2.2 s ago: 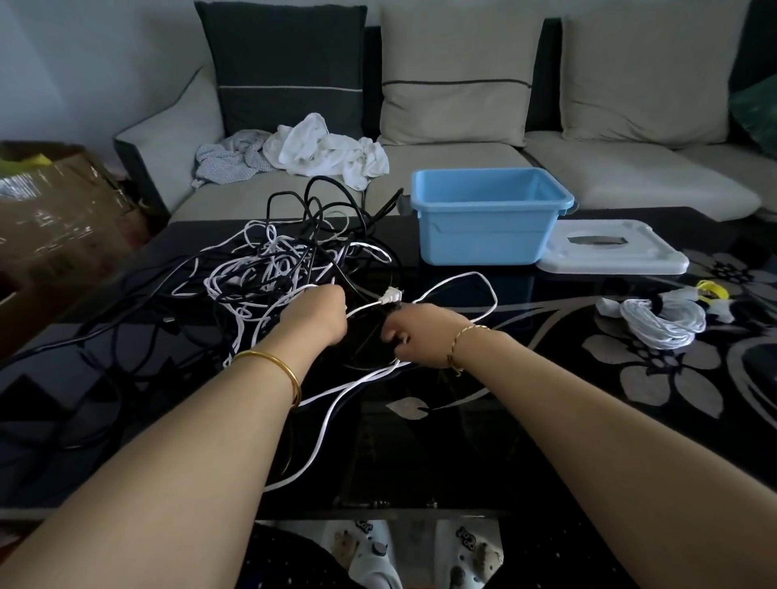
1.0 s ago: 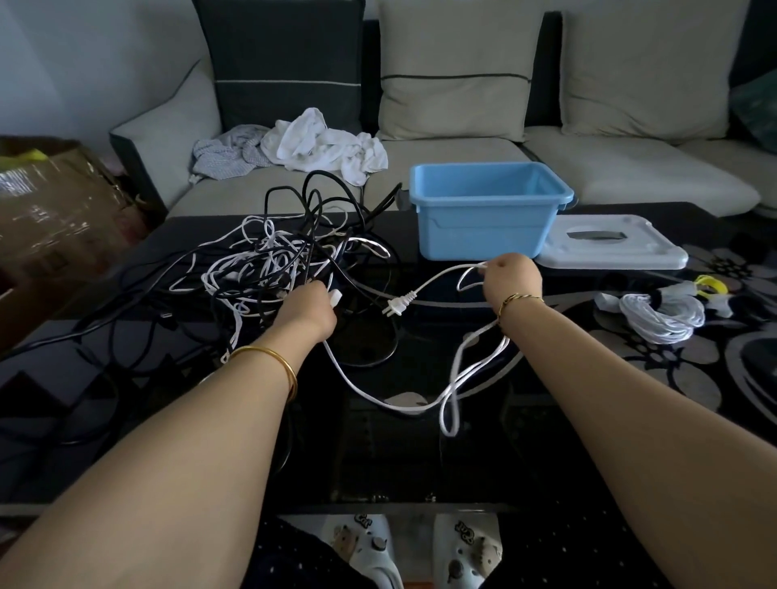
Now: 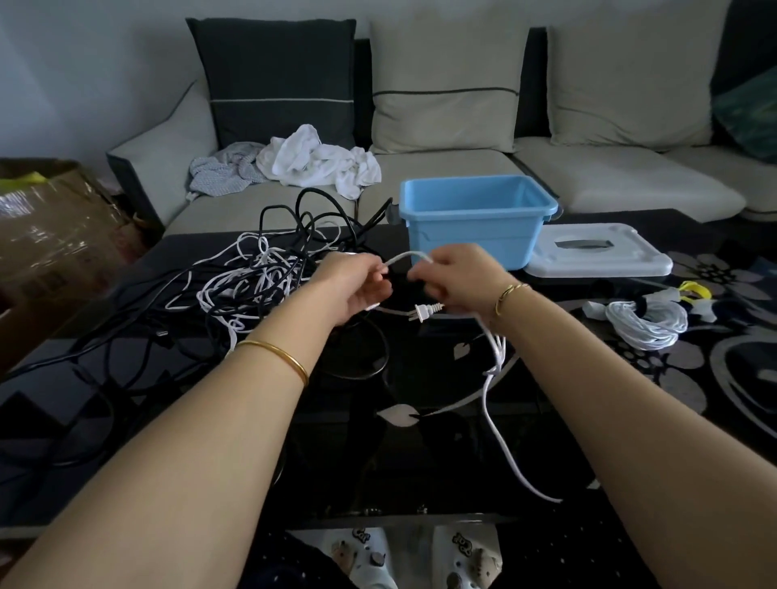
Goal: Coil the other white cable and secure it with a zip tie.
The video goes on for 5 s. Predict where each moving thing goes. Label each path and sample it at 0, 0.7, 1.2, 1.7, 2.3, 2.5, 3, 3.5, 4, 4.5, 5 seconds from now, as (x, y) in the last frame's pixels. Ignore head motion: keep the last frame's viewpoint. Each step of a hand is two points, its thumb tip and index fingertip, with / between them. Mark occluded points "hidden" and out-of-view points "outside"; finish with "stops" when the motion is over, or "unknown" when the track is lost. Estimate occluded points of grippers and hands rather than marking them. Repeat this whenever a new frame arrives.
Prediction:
white extension cable: (467, 322) (495, 344) (499, 315) (499, 282) (467, 310) (452, 298) (478, 274) (467, 278) (463, 281) (430, 286) (457, 289)
left hand: (383, 266)/(389, 270) (455, 218)/(479, 218) (441, 231)/(443, 214) (471, 234)/(502, 255) (453, 200)/(478, 185) (425, 202)/(422, 191) (465, 239)/(473, 229) (475, 225)/(514, 246) (387, 185)/(408, 184) (415, 182)/(440, 182) (432, 183)/(461, 184)
right hand: (411, 275)/(419, 288) (456, 286)/(452, 294) (460, 281)/(467, 291) (502, 212)/(498, 217) (435, 303)/(423, 300) (434, 312)/(440, 322) (496, 225)/(493, 220) (480, 255)/(471, 264) (476, 248)/(465, 292) (463, 269)/(464, 257) (443, 252)/(433, 269)

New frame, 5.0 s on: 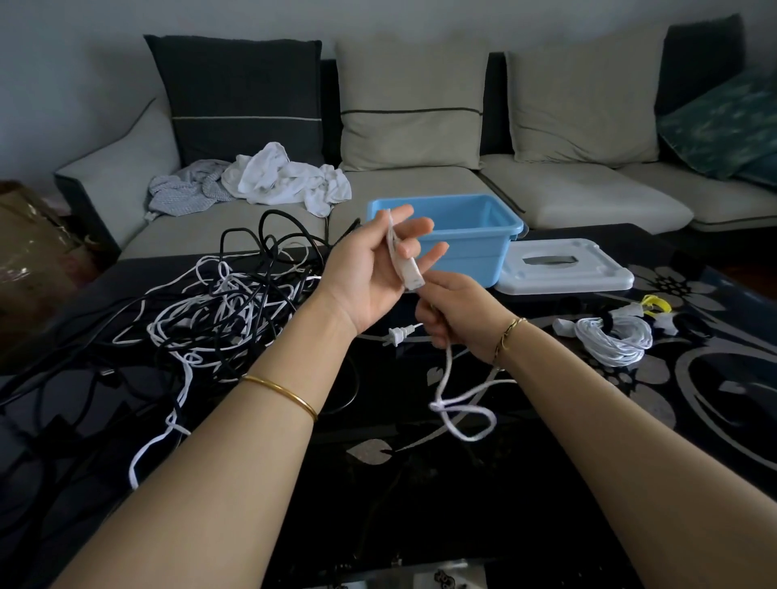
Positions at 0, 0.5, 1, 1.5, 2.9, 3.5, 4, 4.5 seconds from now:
white extension cable: (425, 316) (397, 304) (427, 305) (410, 280) (420, 303) (411, 305) (388, 279) (409, 290)
left hand: (394, 208)/(424, 209) (370, 227)/(380, 214) (439, 270)/(457, 308) (399, 230)/(436, 241) (447, 280)/(444, 300) (439, 274)/(459, 305) (374, 230)/(397, 234) (414, 256)/(424, 281)
right hand: (410, 278)/(400, 296) (402, 317)/(407, 325) (493, 272)/(470, 259) (436, 292)/(437, 331) (444, 266)/(450, 271) (459, 253)/(466, 270) (404, 323)/(403, 340) (436, 255)/(439, 266)

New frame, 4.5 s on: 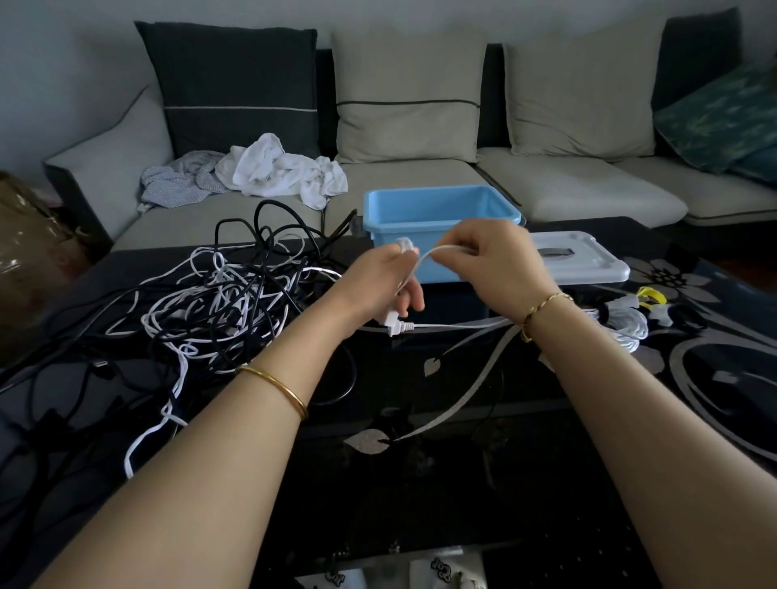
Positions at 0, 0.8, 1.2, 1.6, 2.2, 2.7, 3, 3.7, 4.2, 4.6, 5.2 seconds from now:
white extension cable: (407, 279) (383, 270) (404, 271) (414, 275) (386, 262) (408, 257) (427, 256) (432, 277) (487, 281) (525, 306) (564, 312)
left hand: (412, 245)/(422, 271) (365, 214)/(387, 217) (408, 240)/(413, 273) (433, 237)/(462, 273) (369, 202)/(405, 213) (395, 208)/(404, 229) (413, 233)/(426, 253) (421, 234)/(415, 252) (482, 229)/(471, 257) (527, 258)/(527, 272) (574, 258)/(571, 274)
right hand: (435, 244)/(437, 256) (390, 314)/(403, 336) (427, 254)/(431, 259) (458, 238)/(451, 254) (396, 297)/(378, 302) (404, 260)/(398, 274) (443, 261)/(432, 271) (451, 249)/(431, 253) (487, 284)/(481, 276) (531, 299)/(536, 320) (688, 343)/(683, 319)

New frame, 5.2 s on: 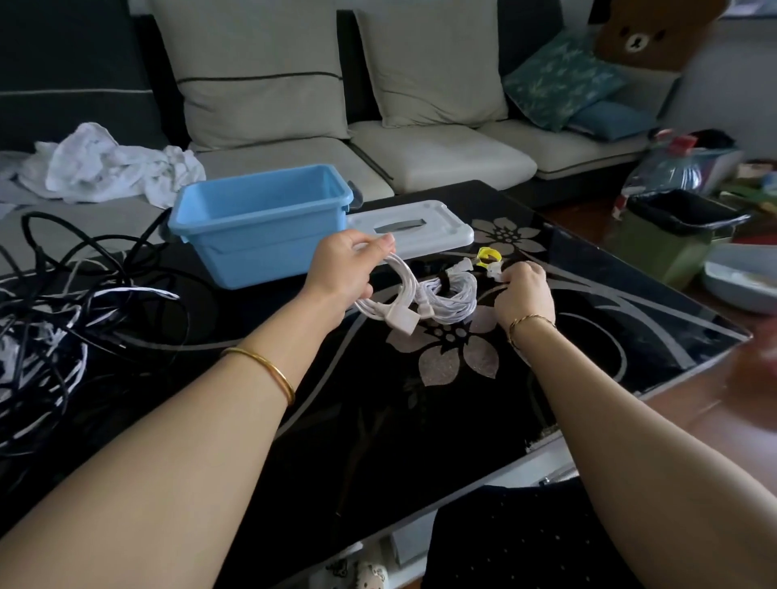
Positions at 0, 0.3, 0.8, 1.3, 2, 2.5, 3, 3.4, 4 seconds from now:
white extension cable: (391, 291) (397, 293) (397, 297) (396, 299) (379, 302) (272, 316) (251, 331) (256, 320) (254, 310)
white zip tie: (495, 271) (495, 271) (495, 271) (498, 272) (453, 235) (269, 264) (260, 269) (258, 259) (261, 281)
left hand: (390, 235)/(390, 252) (397, 236)/(396, 253) (400, 239)/(398, 258) (401, 242)/(397, 262) (381, 237)/(380, 256) (259, 237)/(259, 265) (255, 268)/(244, 280) (248, 256)/(245, 271) (235, 240)/(249, 256)
right hand: (512, 297)/(508, 274) (521, 298)/(528, 278) (505, 284)/(521, 298) (507, 280)/(511, 273) (458, 227)/(457, 231) (268, 258)/(258, 266) (254, 280)/(281, 274) (275, 267)/(278, 277) (258, 296)/(257, 285)

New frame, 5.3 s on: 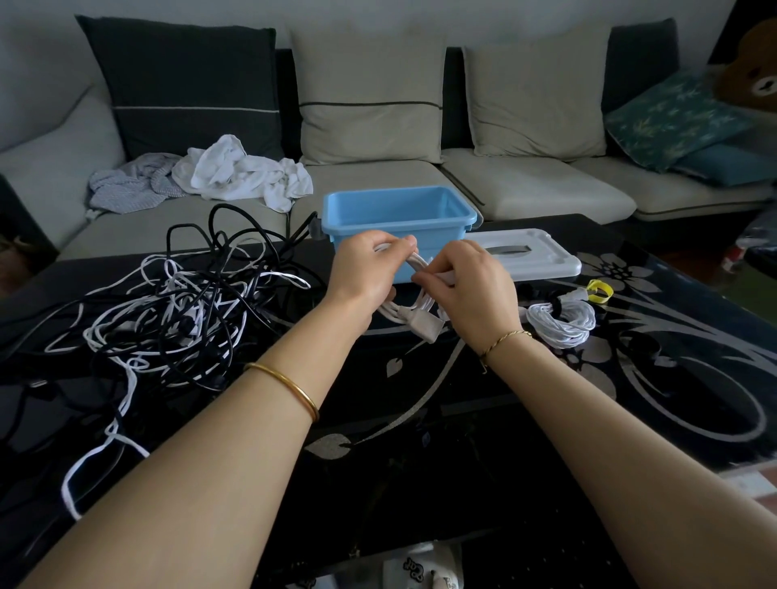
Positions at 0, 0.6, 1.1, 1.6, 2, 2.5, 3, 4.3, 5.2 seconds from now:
white extension cable: (409, 298) (409, 297) (409, 296) (411, 292) (408, 292) (410, 293) (414, 288) (413, 282) (414, 277)
white zip tie: (435, 277) (419, 273) (421, 272) (423, 265) (418, 266) (435, 265) (431, 259) stops
left hand: (410, 233)/(415, 249) (408, 237)/(419, 252) (407, 235)/(416, 246) (423, 253)/(419, 251) (413, 253)/(411, 253) (415, 250)/(416, 250) (422, 251)/(423, 241) (432, 261)/(426, 242) (428, 255)/(424, 236)
right hand: (415, 270)/(434, 274) (424, 269)/(444, 278) (419, 264)/(440, 274) (424, 259)/(442, 267) (417, 259)/(438, 264) (433, 263)/(441, 265) (432, 255)/(444, 259) (430, 250)/(436, 241) (433, 248)/(434, 243)

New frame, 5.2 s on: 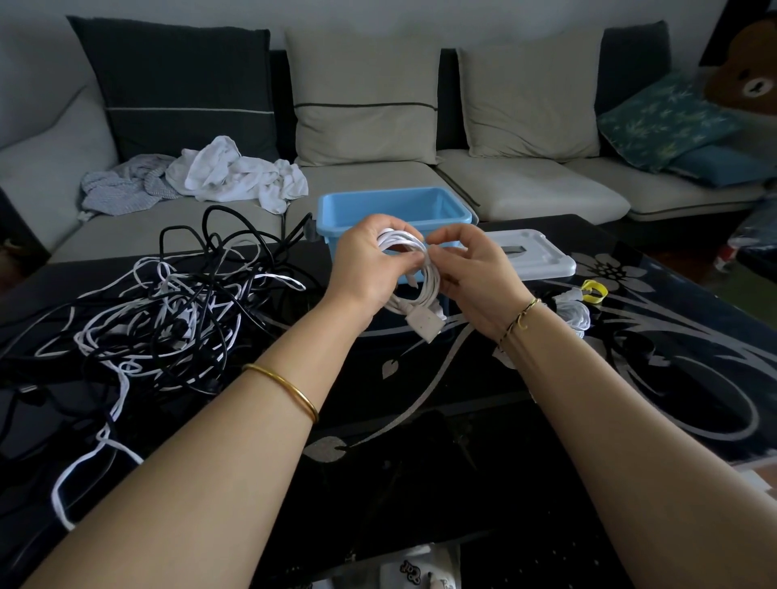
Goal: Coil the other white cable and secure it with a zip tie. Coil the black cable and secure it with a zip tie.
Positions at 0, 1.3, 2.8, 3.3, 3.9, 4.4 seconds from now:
white extension cable: (409, 278) (401, 281) (409, 286) (460, 296) (564, 289) (551, 304)
white zip tie: (430, 259) (403, 262) (420, 265) (476, 279) (585, 285) hidden
left hand: (423, 257)/(418, 238) (396, 265)/(396, 243) (418, 254)/(412, 240) (465, 269)/(457, 255) (515, 292)/(513, 287) (485, 298)/(486, 293)
right hand: (428, 249)/(428, 244) (400, 269)/(407, 271) (418, 252)/(429, 284) (474, 264)/(490, 300) (589, 273)/(599, 295) (580, 282)/(606, 280)

